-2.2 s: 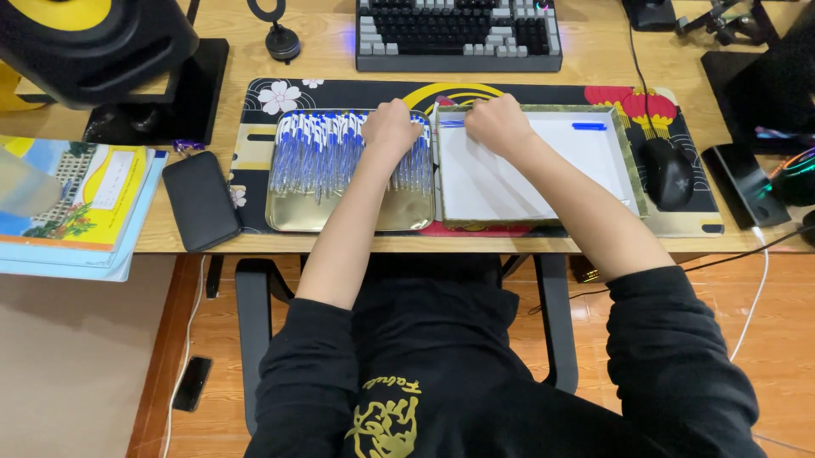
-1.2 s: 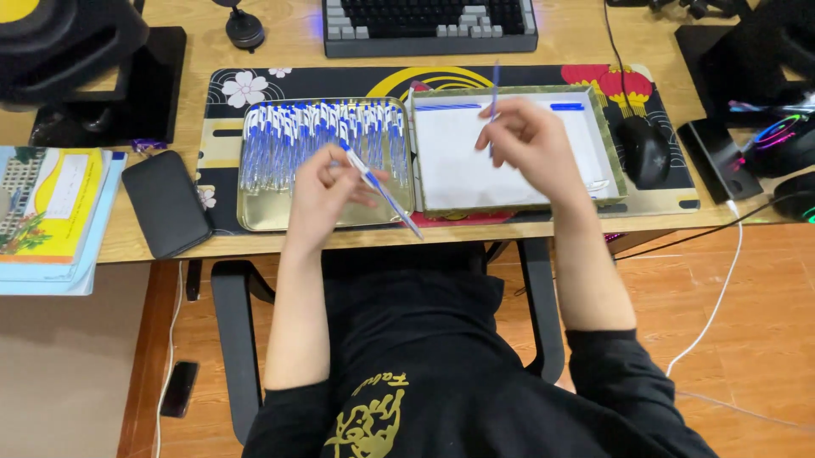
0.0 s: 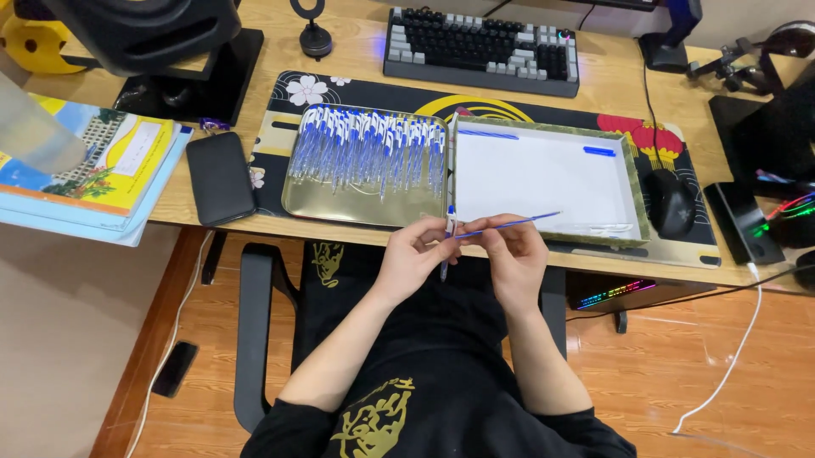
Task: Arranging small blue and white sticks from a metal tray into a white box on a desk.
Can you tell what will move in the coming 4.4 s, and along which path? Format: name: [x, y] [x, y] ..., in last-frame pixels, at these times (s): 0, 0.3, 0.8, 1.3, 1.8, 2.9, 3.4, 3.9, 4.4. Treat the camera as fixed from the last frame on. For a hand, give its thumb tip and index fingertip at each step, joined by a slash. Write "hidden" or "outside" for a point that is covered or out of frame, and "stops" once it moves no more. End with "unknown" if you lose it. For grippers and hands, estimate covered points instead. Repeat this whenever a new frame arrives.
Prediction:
clear pen with white clip: [448, 242] [444, 235] [446, 231] [440, 229] [435, 225] [440, 227] [454, 228] [457, 225] [461, 228]
thin blue ink refill: [507, 224] [494, 238] [492, 241] [531, 192] [484, 144] hidden hidden hidden hidden
blue pen push button: hidden hidden hidden hidden hidden [452, 213] [525, 145] [595, 149] [598, 148]
left hand: [458, 240]/[457, 226] [454, 232]/[450, 212] [450, 232]/[444, 211] [446, 232]/[437, 215] [440, 226]/[434, 208] [454, 233]/[444, 210] [457, 236]/[461, 218] [457, 233]/[466, 222] [461, 235]/[470, 223]
right hand: [488, 230]/[489, 221] [459, 230]/[467, 231] [454, 231]/[460, 230] [509, 210]/[506, 213] [499, 149]/[501, 144] [450, 221]/[447, 209] [529, 140]/[526, 132] [598, 151]/[594, 145] [603, 150]/[605, 147]

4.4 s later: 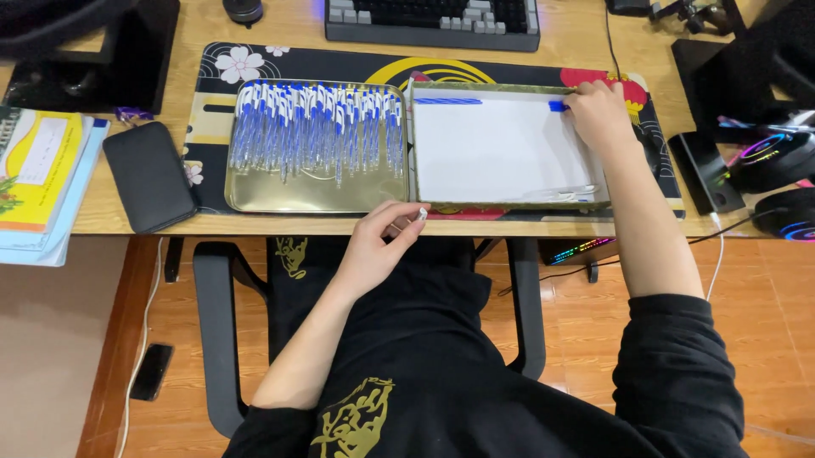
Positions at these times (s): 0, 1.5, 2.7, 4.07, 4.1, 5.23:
clear pen with white clip: [422, 215] [630, 81] [557, 169] [560, 189] stops
thin blue ink refill: hidden [433, 195] [419, 185] [431, 182] [434, 182] [362, 149]
left hand: [421, 223]/[430, 209] [409, 223]/[417, 213] [398, 212]/[405, 205] [402, 212]/[410, 205] [403, 212]/[410, 205] [345, 184]/[347, 179]
right hand: [567, 110]/[569, 107] [576, 102]/[577, 93] [557, 174]/[549, 162] [537, 171]/[533, 161] [528, 165]/[522, 154] [420, 200]/[416, 198]

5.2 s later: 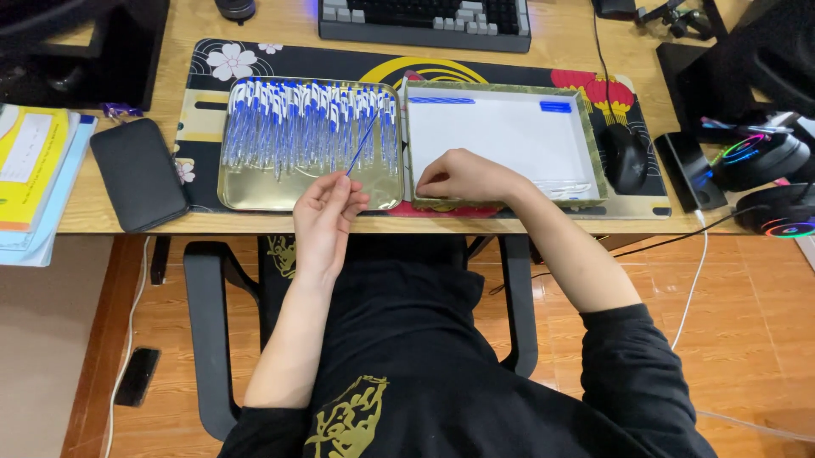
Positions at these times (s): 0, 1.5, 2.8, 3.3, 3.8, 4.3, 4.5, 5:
thin blue ink refill: [362, 145] [442, 102] [443, 105] [431, 135] [436, 173] [437, 179] [436, 178] [444, 160]
left hand: [344, 180]/[347, 175] outside [516, 325]/[533, 332] [391, 133]/[386, 121] [388, 129]/[385, 116] [379, 130]/[380, 119] [375, 127]/[378, 116] [378, 126]/[376, 125]
right hand: [419, 196]/[414, 195] [455, 111]/[458, 105] [457, 118]/[458, 108] [423, 141]/[421, 135] [425, 178]/[416, 177] [427, 187]/[420, 191] [423, 185]/[417, 191] [436, 164]/[423, 169]

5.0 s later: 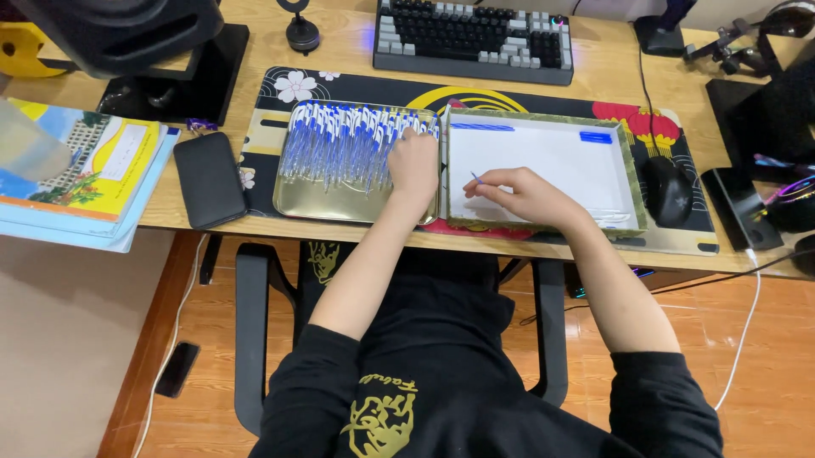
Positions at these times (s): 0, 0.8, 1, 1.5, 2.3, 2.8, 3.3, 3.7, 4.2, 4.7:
thin blue ink refill: [484, 186] [532, 194] [504, 214] [508, 227] [483, 237] [481, 234] [478, 233] [478, 235] [503, 223] [511, 235]
clear pen with white clip: hidden [463, 228] [486, 248] [456, 224] [436, 232] [433, 230] [434, 227] [439, 227] [439, 229] [458, 235]
left hand: [422, 151]/[421, 150] [458, 238]/[471, 209] [475, 257]/[486, 235] [454, 234]/[457, 221] [447, 231]/[438, 216] [442, 226]/[438, 200] [437, 222]/[431, 199] [443, 227]/[436, 205] [448, 231]/[441, 209] [461, 241]/[457, 222]
right hand: [476, 189]/[463, 194] [533, 190]/[518, 173] [495, 219]/[483, 211] [501, 222]/[492, 223] [468, 231]/[460, 229] [470, 228]/[463, 225] [465, 227]/[458, 223] [461, 229]/[452, 227] [512, 213]/[485, 222] [470, 228]/[471, 221]

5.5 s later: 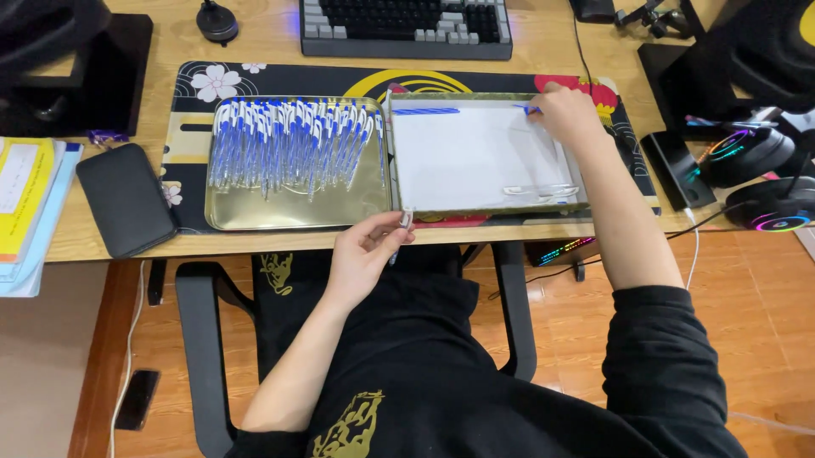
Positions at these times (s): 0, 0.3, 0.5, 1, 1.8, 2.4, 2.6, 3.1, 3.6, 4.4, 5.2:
thin blue ink refill: hidden hidden hidden hidden [612, 121] [553, 148] [554, 156] [485, 163] [451, 167] [427, 199] [416, 113]
clear pen with white clip: [400, 234] [404, 234] [403, 232] [395, 233] [548, 107] [540, 189] stops
thin blue ink refill: hidden hidden hidden hidden [418, 194] [401, 184] [403, 186] [422, 191] [361, 170] [387, 199] [411, 113]
left hand: [404, 232]/[407, 217] [407, 233]/[409, 218] [405, 232]/[406, 215] [355, 210]/[360, 194] [394, 225]/[406, 224] [381, 215]/[393, 214] [382, 217]/[392, 214] [391, 220]/[400, 217] [342, 204]/[352, 201] [367, 212]/[377, 203] [310, 197]/[330, 193]
right hand: [530, 117]/[531, 110] [543, 114]/[548, 116] [542, 116]/[549, 109] [416, 213]/[401, 207] [526, 116]/[531, 111] [543, 171]/[541, 168] [546, 181]/[545, 177] [450, 178]/[430, 153] [442, 193]/[435, 186] [376, 206]/[366, 201] [426, 115]/[430, 111]

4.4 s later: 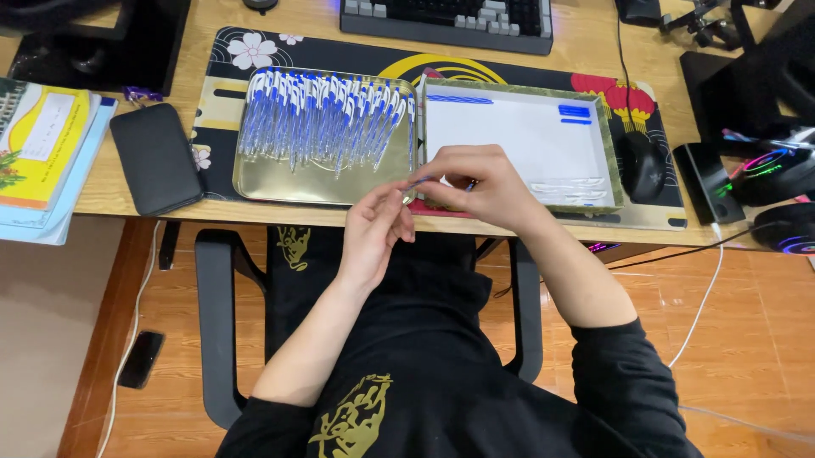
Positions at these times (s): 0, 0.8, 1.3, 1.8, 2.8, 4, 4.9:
thin blue ink refill: [466, 186] [449, 102] hidden hidden hidden hidden hidden
thin blue ink refill: [423, 183] [444, 101] [455, 105] [421, 182] [411, 172] stops
black computer mouse: [641, 165] [641, 165] [641, 165] [641, 165] [627, 151] [635, 161] [628, 156]
left hand: [399, 194]/[409, 186] [344, 174]/[364, 172] [381, 187]/[392, 182] [426, 217]/[434, 210] [416, 210]/[427, 205] stops
right hand: [413, 188]/[405, 182] [459, 104]/[463, 101] [446, 83]/[424, 95] [577, 112]/[562, 102] [617, 161]/[639, 135] [627, 164]/[646, 144] [616, 164]/[633, 140]

